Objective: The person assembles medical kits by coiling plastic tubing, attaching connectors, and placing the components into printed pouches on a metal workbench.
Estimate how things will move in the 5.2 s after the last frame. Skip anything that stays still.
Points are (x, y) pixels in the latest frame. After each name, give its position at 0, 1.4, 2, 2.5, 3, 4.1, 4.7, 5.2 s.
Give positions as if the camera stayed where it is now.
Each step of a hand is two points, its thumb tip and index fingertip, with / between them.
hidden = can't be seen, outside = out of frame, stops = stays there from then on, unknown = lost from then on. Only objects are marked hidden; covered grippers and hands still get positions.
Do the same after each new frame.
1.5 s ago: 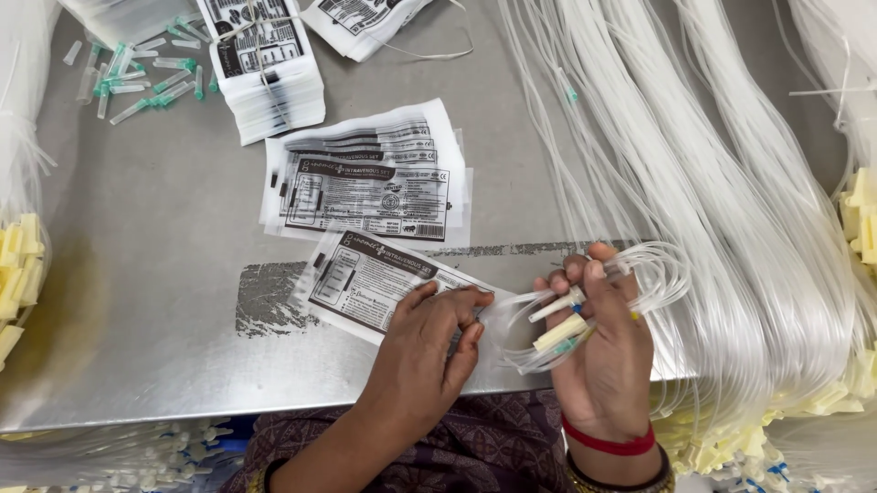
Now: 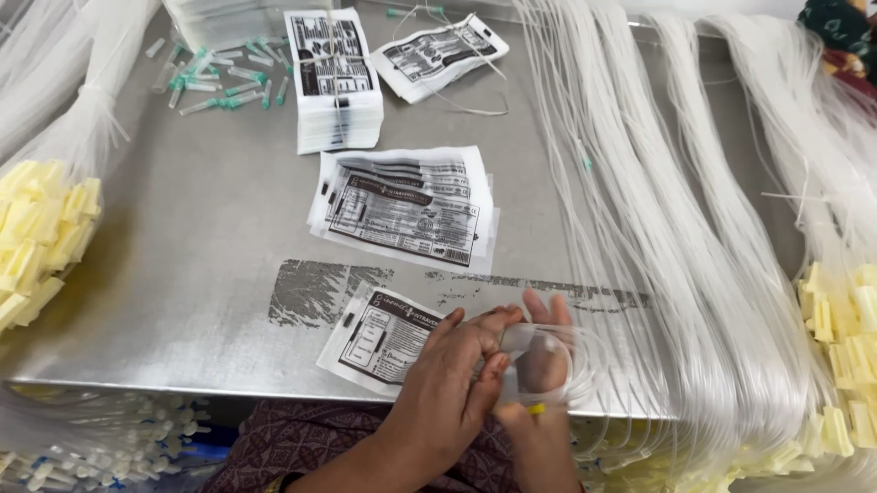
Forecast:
clear IV tubing set with yellow clamp: hidden hidden outside (361, 386) (376, 447) (95, 330) (275, 355) (364, 436)
left hand: (502, 357)/(496, 353) (300, 485)/(311, 445) outside (207, 467)/(233, 475) (329, 478)/(329, 490) (23, 390)/(70, 414) (215, 394)/(249, 437) (287, 451)/outside
right hand: (537, 375)/(564, 300) (538, 451)/(541, 452) outside (326, 444)/(331, 413) (405, 453)/(415, 432) (431, 437)/(413, 432) (384, 433)/(388, 374) (389, 430)/(435, 312)

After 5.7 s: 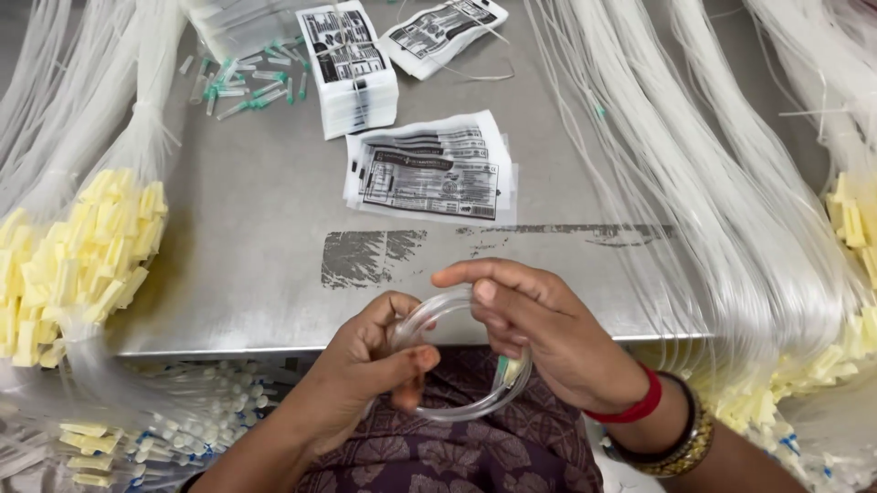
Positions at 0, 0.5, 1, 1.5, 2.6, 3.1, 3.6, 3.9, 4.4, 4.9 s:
clear IV tubing set with yellow clamp: (459, 353) (480, 334) (605, 237) (610, 239) (600, 252) (596, 268) (563, 292) (549, 292) hidden hidden
printed plastic pouch: (432, 183) (432, 183) (432, 183) (430, 187) (445, 247) (444, 255) (441, 267) (444, 324) (375, 376) hidden
left hand: (433, 358)/(434, 336) (489, 346)/(508, 346) (515, 242)/(509, 244) (504, 197)/(490, 197) (519, 283)/(523, 260) (514, 284)/(509, 284) (523, 292)/(519, 287) (524, 305)/(520, 305) (463, 400)/(464, 344) (325, 442)/(330, 414)
right hand: (478, 292)/(440, 291) (484, 294)/(468, 254) (632, 209)/(610, 212) (641, 211)/(621, 207) (609, 225)/(600, 227) (612, 236)/(598, 242) (545, 276)/(545, 244) (564, 297)/(561, 256) (464, 395)/(464, 376) (606, 398)/(606, 389)

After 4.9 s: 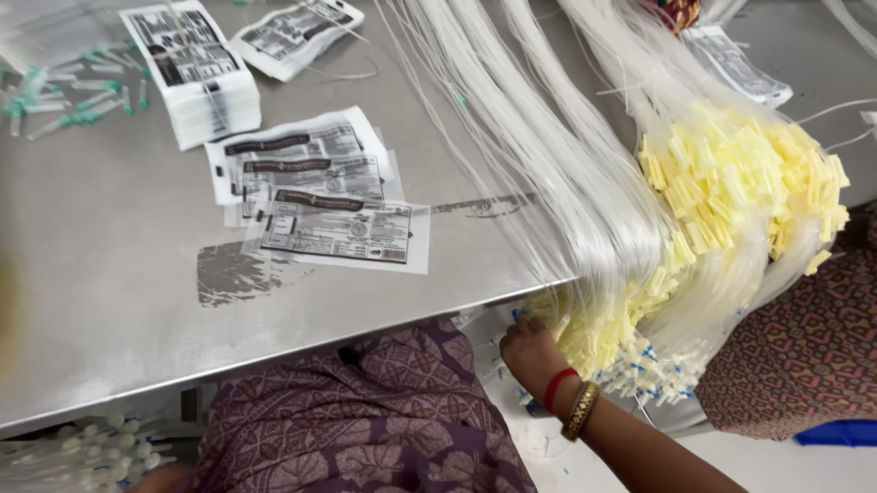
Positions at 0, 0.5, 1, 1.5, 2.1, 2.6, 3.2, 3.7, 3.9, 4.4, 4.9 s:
clear IV tubing set with yellow clamp: hidden (382, 387) (302, 369) (289, 362) (249, 425) (293, 415) (398, 336) (438, 281) (499, 204) (514, 190) (500, 191)
left hand: (245, 491)/(244, 459) (362, 459)/(374, 392) (257, 392)/(273, 399) (274, 435)/(295, 439) outside (285, 414)/(301, 446) (423, 382)/(423, 341) (435, 331)/(443, 334) (413, 253)/(405, 257) (415, 220)/(409, 214) (415, 236)/(410, 238)
right hand: (520, 354)/(518, 346) (412, 360)/(403, 338) (406, 431)/(416, 417) (371, 403)/(377, 397) (412, 295)/(399, 305) (336, 408)/(343, 385) (423, 295)/(385, 277) (497, 281)/(439, 269) (492, 185)/(483, 194) (520, 165)/(507, 166) (498, 169)/(493, 168)

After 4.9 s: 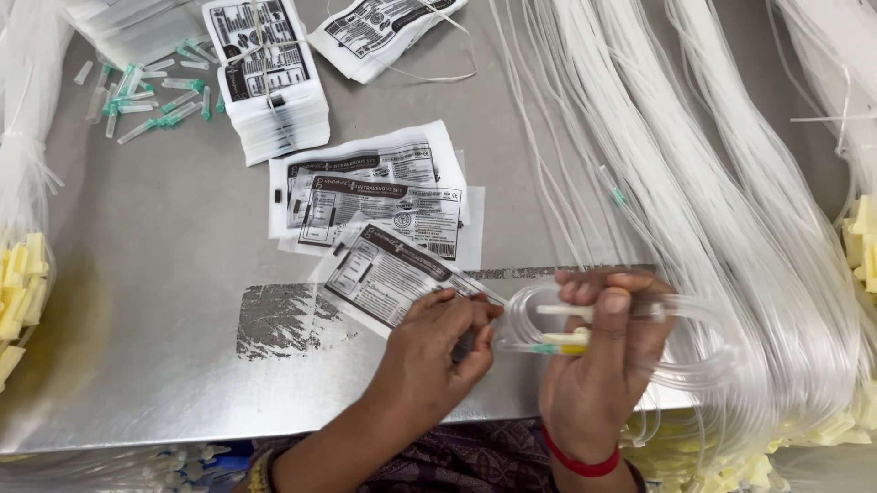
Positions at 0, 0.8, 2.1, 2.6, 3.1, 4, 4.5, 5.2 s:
clear IV tubing set with yellow clamp: (617, 331) (602, 327) (376, 392) hidden hidden hidden hidden hidden
clear IV tubing set with yellow clamp: hidden hidden hidden hidden hidden (302, 438) outside (265, 438)
printed plastic pouch: (401, 285) (408, 301) (375, 377) hidden hidden hidden hidden hidden
left hand: (485, 337)/(478, 341) (497, 347)/(494, 336) (467, 419)/(464, 400) unknown
right hand: (620, 296)/(611, 291) (599, 287)/(590, 295) (457, 446)/(480, 405) (508, 434)/(504, 422) (537, 440)/(548, 435) (499, 444)/(489, 433) (526, 373)/(513, 369) outside/(371, 492)

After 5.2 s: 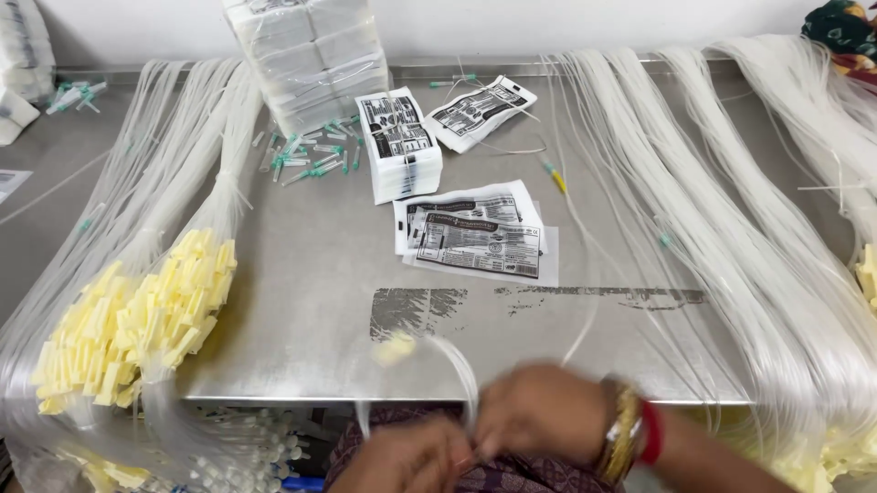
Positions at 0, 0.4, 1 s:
clear IV tubing set with yellow clamp: (418, 377) (426, 422) (482, 409)
left hand: (427, 448)/(429, 459) (365, 388)/(389, 396) (498, 444)/(492, 375)
right hand: (504, 424)/(496, 427) (489, 436)/(491, 437) (515, 361)/(487, 346)

